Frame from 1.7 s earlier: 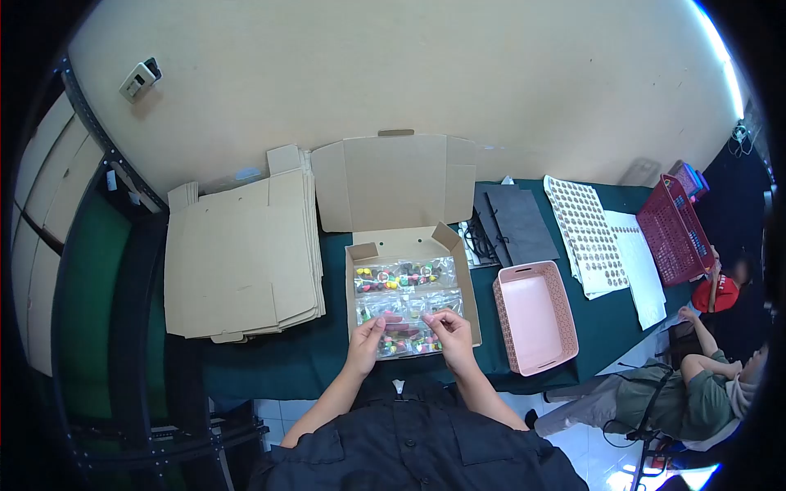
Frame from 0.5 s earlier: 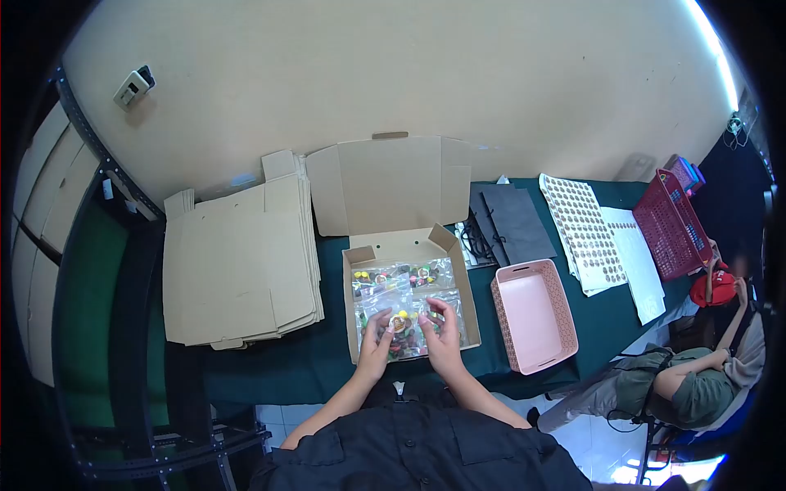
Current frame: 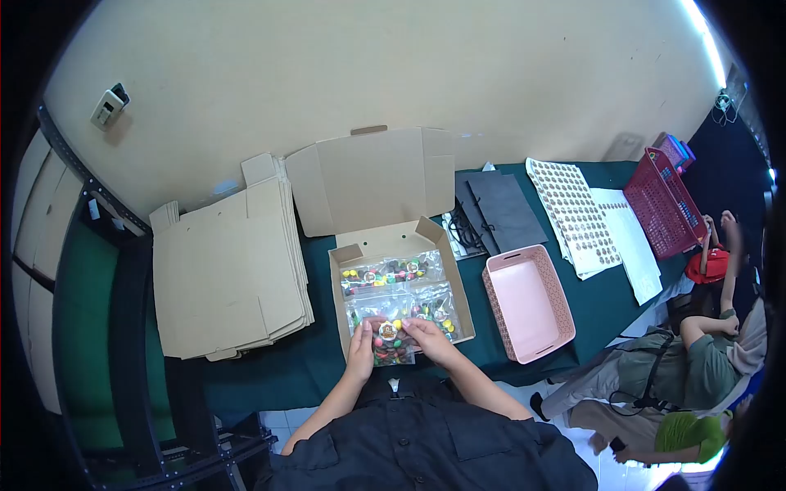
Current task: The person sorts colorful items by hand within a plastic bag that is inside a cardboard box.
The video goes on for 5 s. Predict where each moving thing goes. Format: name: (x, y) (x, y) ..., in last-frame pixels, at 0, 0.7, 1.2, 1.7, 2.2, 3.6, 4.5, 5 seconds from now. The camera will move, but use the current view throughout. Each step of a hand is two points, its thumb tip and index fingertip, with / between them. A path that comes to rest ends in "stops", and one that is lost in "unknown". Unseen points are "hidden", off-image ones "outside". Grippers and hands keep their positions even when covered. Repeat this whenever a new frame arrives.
clear zip bag of colorful items: (391, 336) (402, 337) (399, 326) (403, 315) (398, 329) (384, 324) (392, 328) (399, 332)
left hand: (373, 325)/(378, 321) (404, 340)/(397, 320) (363, 311)/(375, 311) (401, 329)/(391, 304) (396, 329)/(396, 322) (376, 314)/(380, 303) (394, 329)/(389, 317) (378, 326)/(383, 318)
right hand: (402, 325)/(392, 326) (410, 314)/(408, 315) (419, 302)/(411, 311) (401, 318)/(397, 303) (406, 317)/(408, 310) (389, 310)/(382, 304) (406, 311)/(400, 307) (420, 314)/(410, 316)

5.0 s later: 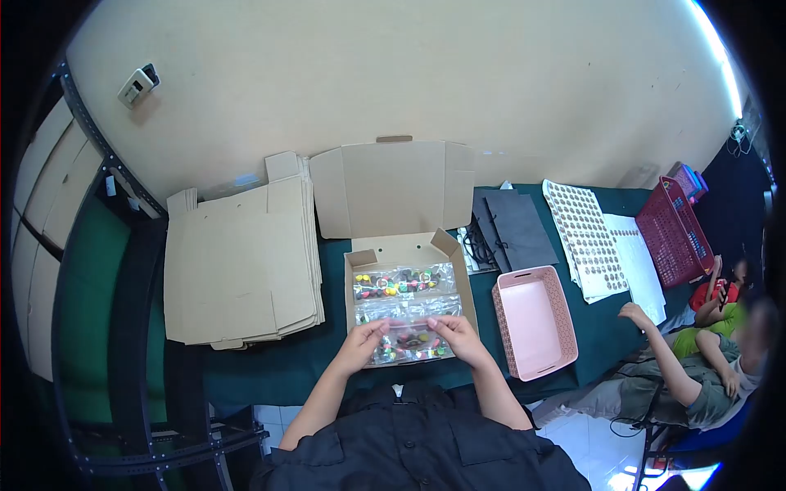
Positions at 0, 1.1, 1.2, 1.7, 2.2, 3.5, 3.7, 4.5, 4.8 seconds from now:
clear zip bag of colorful items: (409, 339) (407, 335) (408, 335) (411, 319) (402, 328) (406, 335) stops
left hand: (389, 330)/(395, 323) (388, 329)/(400, 329) (383, 326)/(395, 326) (400, 337)/(386, 306) (394, 330)/(394, 311) (359, 323)/(358, 312) (373, 334)/(374, 319) (383, 360)/(387, 337) (391, 350)/(393, 332)
right hand: (431, 323)/(420, 324) (424, 320)/(415, 321) (425, 319)/(414, 320) (441, 302)/(428, 300) (409, 326)/(409, 314) (415, 332)/(427, 326) (416, 333)/(428, 330) (418, 334)/(428, 334) (415, 336)/(426, 348)

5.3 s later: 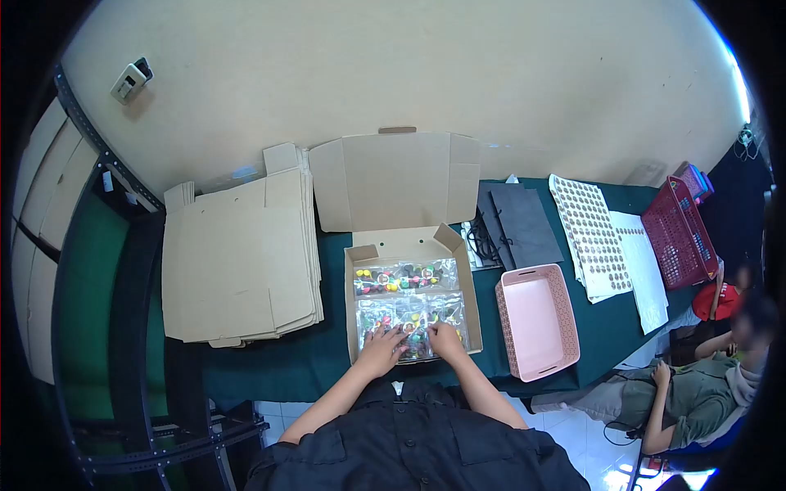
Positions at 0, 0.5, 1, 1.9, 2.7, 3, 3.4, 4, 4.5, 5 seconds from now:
left hand: (404, 350)/(405, 333) (403, 350)/(405, 334) (402, 350)/(405, 333) (388, 308)/(386, 288) (393, 332)/(389, 301) (393, 354)/(387, 318) unknown
right hand: (429, 329)/(432, 328) (434, 328)/(433, 325) (441, 323)/(441, 313) (406, 288)/(411, 270) (402, 310)/(401, 289) (403, 341)/(400, 318) (405, 340)/(405, 319) (415, 321)/(419, 303) (418, 293)/(420, 279) (418, 295)/(419, 283)

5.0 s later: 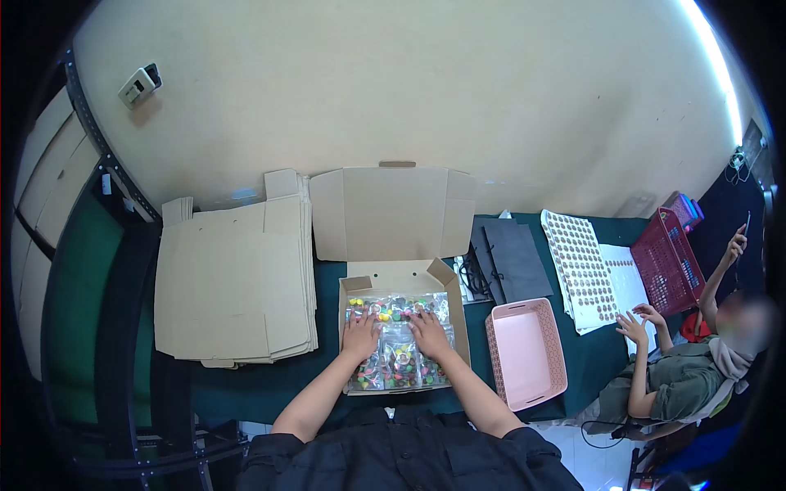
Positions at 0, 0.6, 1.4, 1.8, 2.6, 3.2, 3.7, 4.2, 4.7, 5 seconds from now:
left hand: (380, 328)/(373, 313) (373, 390)/(375, 353) (374, 384)/(379, 354) (377, 386)/(380, 355) (383, 326)/(375, 309) (384, 331)/(377, 312) (386, 344)/(380, 322) (381, 367)/(365, 341) (386, 377)/(370, 353) (383, 377)/(371, 355)
right hand: (411, 327)/(412, 315) (406, 386)/(397, 354) (410, 380)/(398, 351) (404, 376)/(399, 348) (409, 329)/(415, 310) (409, 326)/(411, 311) (405, 335)/(405, 321) (431, 339)/(435, 325) (426, 349)/(434, 334) (428, 356)/(433, 347)

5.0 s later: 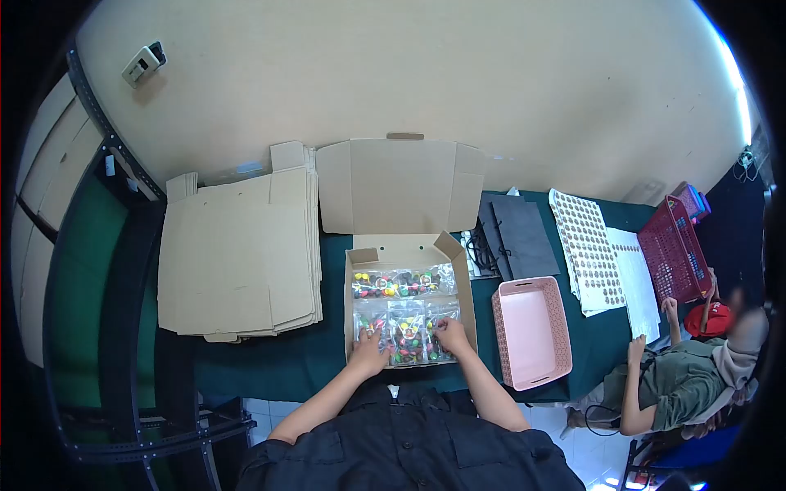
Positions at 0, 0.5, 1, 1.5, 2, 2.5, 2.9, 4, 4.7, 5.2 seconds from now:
left hand: (388, 352)/(377, 328) (386, 348)/(365, 322) (390, 354)/(369, 320) (392, 352)/(370, 319) (393, 357)/(371, 319) (391, 353)/(379, 318) (387, 351)/(380, 323) (408, 349)/(411, 330) stops
right hand: (433, 332)/(439, 322) (424, 329)/(434, 321) (423, 334)/(436, 320) (421, 334)/(434, 322) (411, 334)/(418, 327) (401, 336)/(410, 330) (409, 332)/(420, 325) (428, 329)/(431, 322) (444, 323)/(447, 314) (419, 332)/(424, 330)

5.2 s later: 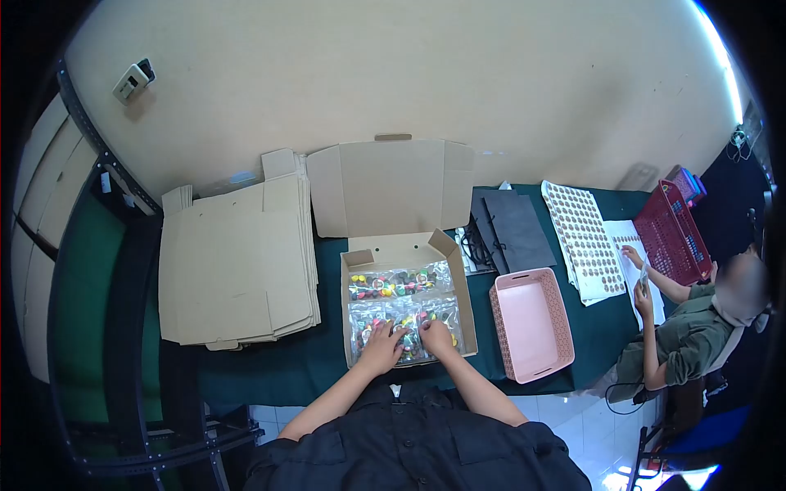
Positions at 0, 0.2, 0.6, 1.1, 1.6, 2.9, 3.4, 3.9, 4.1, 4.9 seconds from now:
left hand: (402, 347)/(407, 329) (400, 347)/(405, 328) (399, 347)/(402, 329) (399, 346)/(397, 327) (381, 343)/(379, 322) (386, 332)/(381, 310) (385, 307)/(378, 289) unknown
right hand: (418, 330)/(422, 328) (418, 328)/(425, 317) (419, 320)/(424, 326) (415, 324)/(421, 323) (424, 326)/(431, 326) (429, 310)/(436, 302) (407, 296)/(411, 283) (408, 296)/(414, 280) (396, 323)/(397, 301) (409, 332)/(413, 311)

